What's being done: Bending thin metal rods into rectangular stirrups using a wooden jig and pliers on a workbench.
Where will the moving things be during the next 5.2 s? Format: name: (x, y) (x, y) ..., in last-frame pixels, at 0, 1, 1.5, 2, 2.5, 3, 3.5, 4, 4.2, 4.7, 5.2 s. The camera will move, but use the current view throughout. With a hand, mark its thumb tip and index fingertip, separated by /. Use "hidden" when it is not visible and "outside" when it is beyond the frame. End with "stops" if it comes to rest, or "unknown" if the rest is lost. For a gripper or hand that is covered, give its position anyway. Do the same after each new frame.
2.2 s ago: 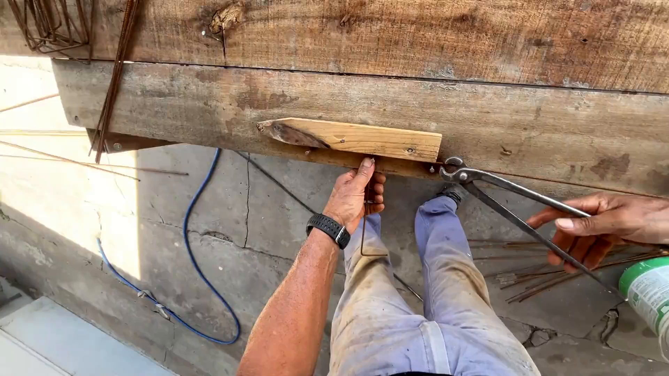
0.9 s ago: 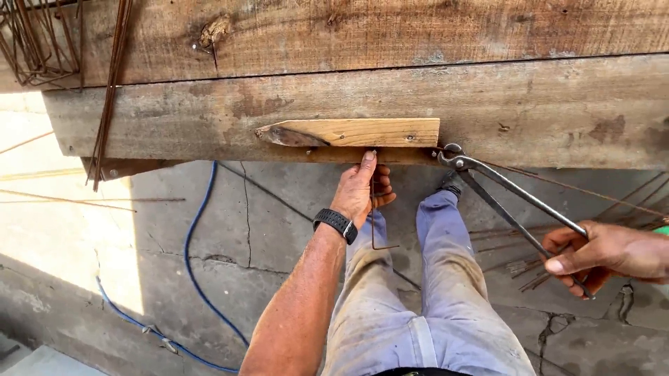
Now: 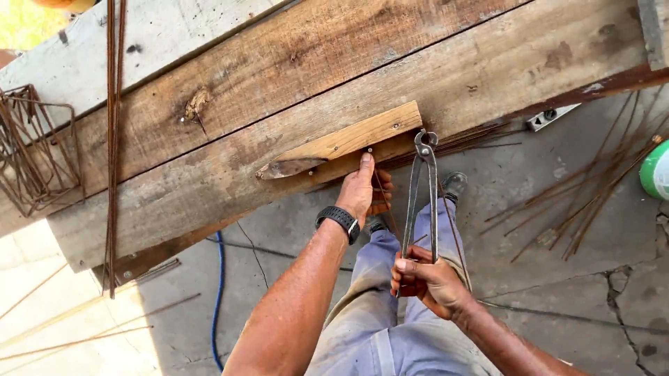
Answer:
long-handled steel pincer pliers: (422, 204) (463, 216) (468, 188) (477, 193) (522, 131) (420, 72) (433, 69) (543, 138) (525, 142) (518, 142) (499, 155)
thin rusty metal rod: (408, 144) (412, 166) (412, 170) (415, 168) (409, 124) (365, 169) (382, 167) (376, 167) (377, 165) (379, 171) (375, 167)
left hand: (367, 151)/(389, 177) (366, 149)/(388, 185) (366, 151)/(389, 187) (373, 156)/(388, 183) (364, 155)/(376, 159) (301, 186)/(318, 208) (313, 176)/(332, 197) (312, 172)/(337, 185) stops
right hand: (397, 262)/(402, 264) (455, 278)/(437, 260) (451, 232)/(451, 238) (459, 239)/(461, 242) (522, 233)/(524, 229) (458, 130)/(477, 123) (467, 116)/(486, 105) (597, 148)/(571, 150) (584, 144)/(559, 156) (574, 141)/(574, 166) (551, 190)/(562, 204)

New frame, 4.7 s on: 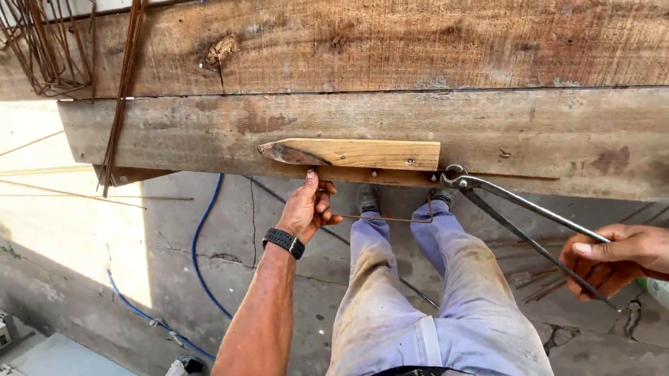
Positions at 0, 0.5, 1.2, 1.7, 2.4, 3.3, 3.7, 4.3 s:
long-handled steel pincer pliers: (523, 219) (495, 229) (400, 239) (387, 231) (392, 233) (467, 188) (489, 185) (429, 148)
thin rusty metal rod: (376, 193) (373, 190) (376, 192) (372, 193) (372, 192) (377, 192) (372, 199) (401, 228)
left hand: (312, 170)/(335, 190) (311, 170)/(334, 189) (310, 171)/(333, 192) (310, 171)/(335, 191) (311, 170)/(335, 190) (312, 169)/(330, 192) (310, 171)/(322, 192) (362, 204)/(377, 219)
right hand: (573, 247)/(560, 268) (522, 287)/(526, 301) (359, 276)/(350, 278) (340, 259)/(332, 258) (353, 273)/(344, 256) (434, 237)/(441, 237) (433, 243)/(446, 235) (458, 232)/(472, 226)

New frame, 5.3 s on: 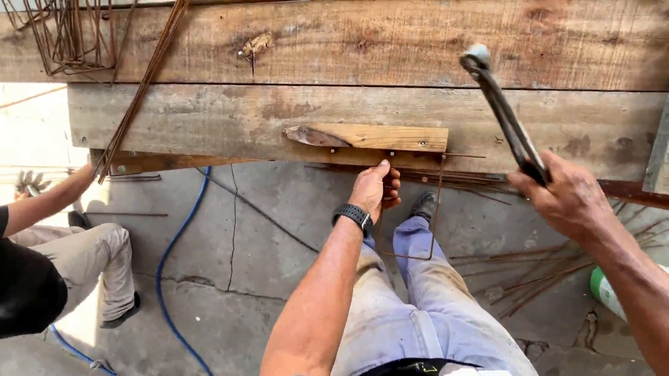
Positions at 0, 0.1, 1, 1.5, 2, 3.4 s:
long-handled steel pincer pliers: (509, 120) (537, 150) (513, 195) (505, 207) (420, 219) (468, 229)
left hand: (387, 161)/(398, 175) (387, 158)/(398, 175) (388, 156)/(397, 175) (389, 157)/(400, 178) (391, 157)/(406, 183) (391, 246)/(393, 249)
right hand: (514, 177)/(527, 183) (538, 196)/(539, 211) (552, 207)/(526, 215) (523, 251)/(539, 255) (385, 255)/(387, 254) (485, 255)/(491, 242)

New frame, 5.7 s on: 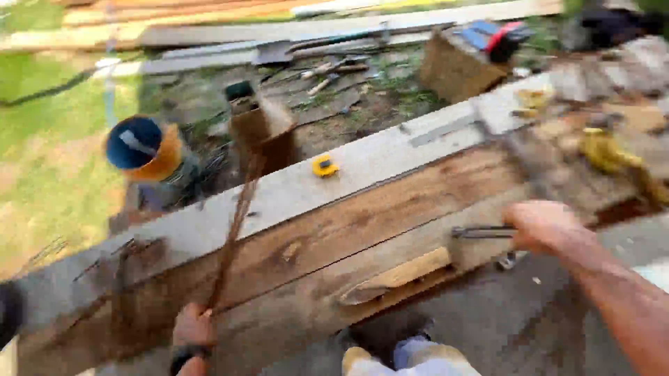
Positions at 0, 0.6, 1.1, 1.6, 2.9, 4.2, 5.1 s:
long-handled steel pincer pliers: (493, 232) (502, 242) (520, 237) (519, 236) (520, 245) (525, 284) (516, 319)
thin rusty metal rod: (228, 256) hidden hidden (347, 303) (332, 313) (370, 298) (368, 300)
right hand: (525, 238)/(524, 236) (514, 242)/(517, 242) (542, 247)/(547, 244) (547, 245)/(534, 232) (545, 256)/(541, 242) (558, 284)/(540, 294) (552, 363)/(545, 362)

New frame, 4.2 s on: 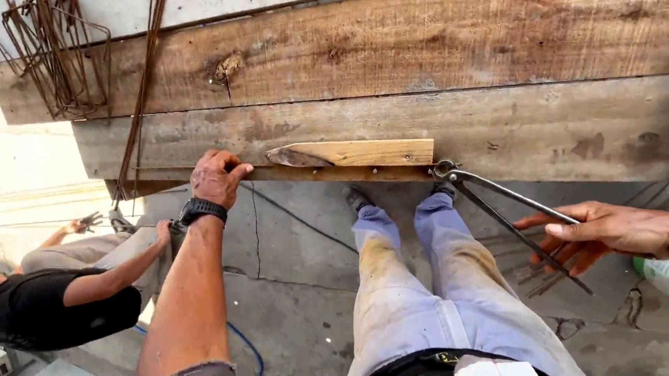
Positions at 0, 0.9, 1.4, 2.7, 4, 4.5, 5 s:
long-handled steel pincer pliers: (502, 209) (469, 237) (403, 228) (422, 246) hidden (571, 118) (550, 197)
thin rusty metal rod: (284, 166) (290, 165) (284, 165) (289, 157) (449, 191) (476, 168) (491, 167)
left hand: (249, 166)/(239, 168) (250, 165)/(239, 166) (249, 165)/(238, 164) (251, 169)/(251, 158) (301, 180)/(308, 181) (319, 172)/(329, 185) (318, 171)/(330, 187)
right hand: (543, 230)/(515, 227) (470, 295)/(468, 287) (366, 268)/(368, 264) (389, 285)/(383, 253) unknown

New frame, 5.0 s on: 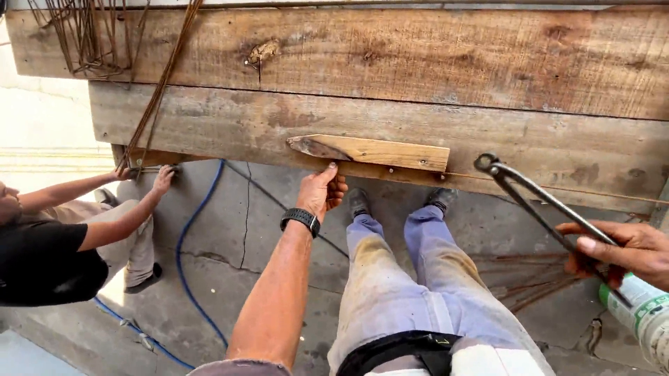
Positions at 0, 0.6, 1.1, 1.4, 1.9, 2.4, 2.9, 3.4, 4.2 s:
long-handled steel pincer pliers: (546, 214) (516, 211) (512, 215) (489, 234) (422, 233) (405, 226) (404, 229) (451, 260) (509, 158)
thin rusty metal rod: (497, 181) (493, 179) (489, 180) (473, 187) (445, 196) (438, 199) (438, 200) (439, 206) (430, 177)
left hand: (335, 164)/(343, 180) (334, 163)/(341, 178) (335, 164)/(341, 179) (336, 162)/(343, 178) (339, 162)/(345, 179) (337, 164)/(344, 182) (339, 164)/(345, 182) (338, 162)/(346, 180) (370, 179)/(381, 191)
right hand: (578, 241)/(558, 229) (557, 224)/(530, 226) (535, 242)/(563, 260) (499, 285)/(508, 286) (385, 268)/(387, 268) (363, 248)/(364, 250) (371, 252)/(367, 248) (423, 276)/(420, 274) (509, 211)/(525, 208)

